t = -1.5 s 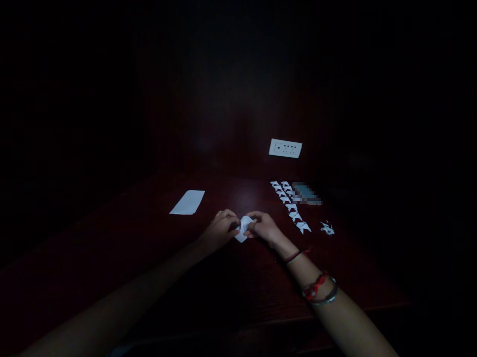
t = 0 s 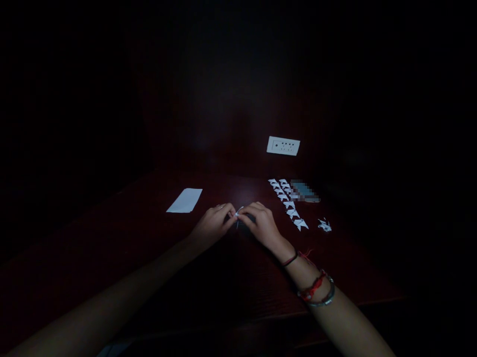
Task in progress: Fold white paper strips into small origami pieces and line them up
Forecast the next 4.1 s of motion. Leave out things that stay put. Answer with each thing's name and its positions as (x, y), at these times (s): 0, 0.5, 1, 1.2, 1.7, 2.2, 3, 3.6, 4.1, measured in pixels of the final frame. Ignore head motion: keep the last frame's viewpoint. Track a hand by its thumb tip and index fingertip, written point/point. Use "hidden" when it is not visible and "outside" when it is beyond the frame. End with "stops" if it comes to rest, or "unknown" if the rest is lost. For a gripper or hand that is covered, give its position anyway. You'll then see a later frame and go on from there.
small folded white paper: (238, 217) (239, 220) (238, 221) (240, 220) (243, 222) (242, 223) (240, 231) (237, 227) (237, 227)
left hand: (237, 217)/(235, 219) (237, 215)/(237, 217) (238, 215)/(236, 218) (239, 216)/(236, 218) (240, 220)/(242, 219) (239, 226)/(239, 223) (239, 224)/(236, 227) (238, 224)/(236, 227) (236, 222)/(229, 229)
right hand: (240, 217)/(238, 218) (241, 215)/(240, 217) (242, 215)/(241, 215) (246, 212)/(244, 216) (251, 212)/(248, 217) (247, 219)/(246, 218) (244, 221)/(244, 224) (243, 222)/(241, 224) (244, 225)/(242, 225)

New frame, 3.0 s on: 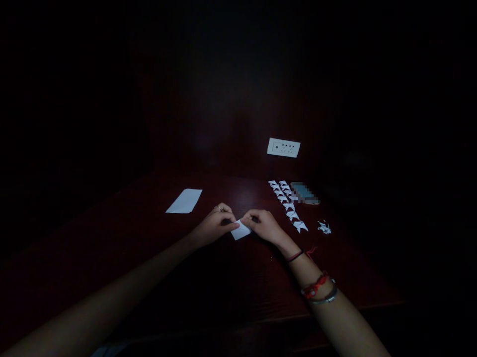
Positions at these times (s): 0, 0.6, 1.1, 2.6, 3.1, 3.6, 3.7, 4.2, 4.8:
left hand: (239, 223)/(236, 226) (238, 223)/(236, 227) (236, 222)/(229, 228) (214, 238)/(241, 237) (214, 237)/(241, 236) (220, 237)/(242, 234) (220, 237)/(242, 234) (212, 233)/(243, 231) (210, 231)/(241, 232)
right hand: (244, 220)/(243, 224) (243, 222)/(241, 224) (244, 224)/(242, 225) (247, 237)/(244, 237) (248, 227)/(247, 230) (244, 224)/(247, 227) (244, 224)/(247, 226) (250, 233)/(241, 234) (252, 234)/(243, 236)

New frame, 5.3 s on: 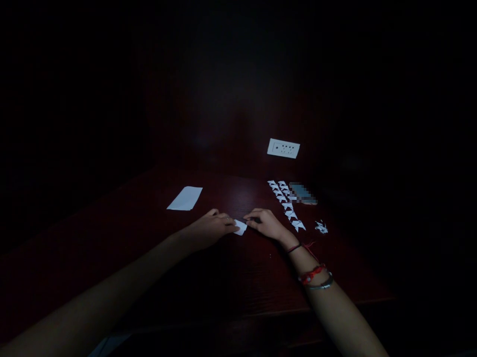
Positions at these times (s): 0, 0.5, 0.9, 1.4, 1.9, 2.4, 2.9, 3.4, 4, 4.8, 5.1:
left hand: (226, 231)/(241, 231) (224, 232)/(242, 231) (214, 232)/(242, 232) (212, 233)/(243, 233) unknown
right hand: (249, 223)/(243, 219) (246, 224)/(243, 219) (248, 226)/(246, 224) (248, 226)/(248, 222) (248, 225)/(250, 225) (246, 227)/(245, 225) (249, 230)/(245, 232) (252, 231)/(244, 234) (256, 231)/(247, 232) (248, 223)/(243, 222) (245, 222)/(243, 217)

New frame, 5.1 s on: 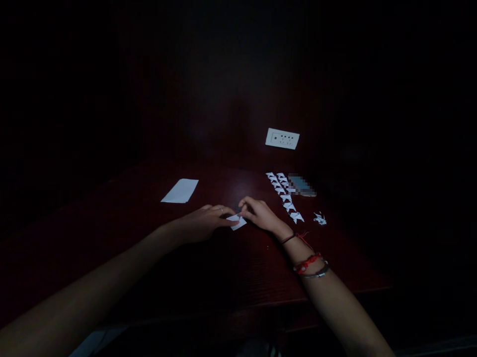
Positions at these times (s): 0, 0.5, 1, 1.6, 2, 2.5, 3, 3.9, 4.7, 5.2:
right hand: (241, 214)/(239, 209) (242, 223)/(235, 214) (241, 217)/(240, 209) (242, 215)/(240, 209) (241, 214)/(240, 210) (245, 223)/(237, 224) (247, 223)/(238, 223) (246, 222)/(239, 221) (242, 219)/(240, 214) (243, 219)/(241, 219)

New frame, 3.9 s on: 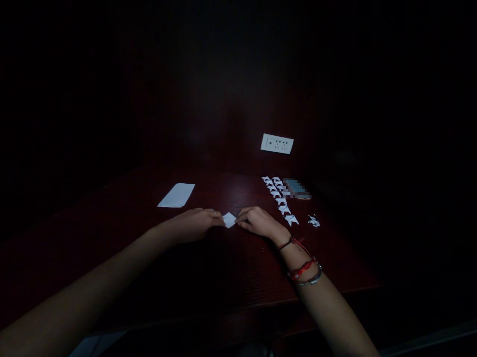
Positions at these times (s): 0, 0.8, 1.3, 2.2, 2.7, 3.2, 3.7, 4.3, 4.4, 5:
left hand: (208, 226)/(228, 229) (208, 229)/(233, 226) (207, 231)/(233, 227) (213, 232)/(231, 224) (214, 232)/(232, 224) (214, 230)/(231, 224) (214, 235)/(232, 225) (212, 234)/(234, 228) (212, 234)/(234, 227) (208, 232)/(233, 228)

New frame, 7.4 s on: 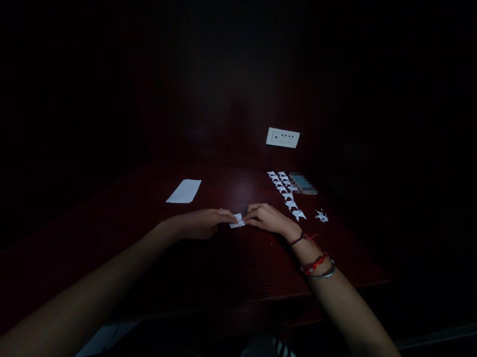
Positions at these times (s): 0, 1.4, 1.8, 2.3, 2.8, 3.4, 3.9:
left hand: (213, 226)/(241, 224) (216, 227)/(243, 226) (219, 228)/(244, 225) (219, 227)/(243, 224) (218, 226)/(242, 224) (224, 219)/(239, 217) (226, 219)/(238, 221)

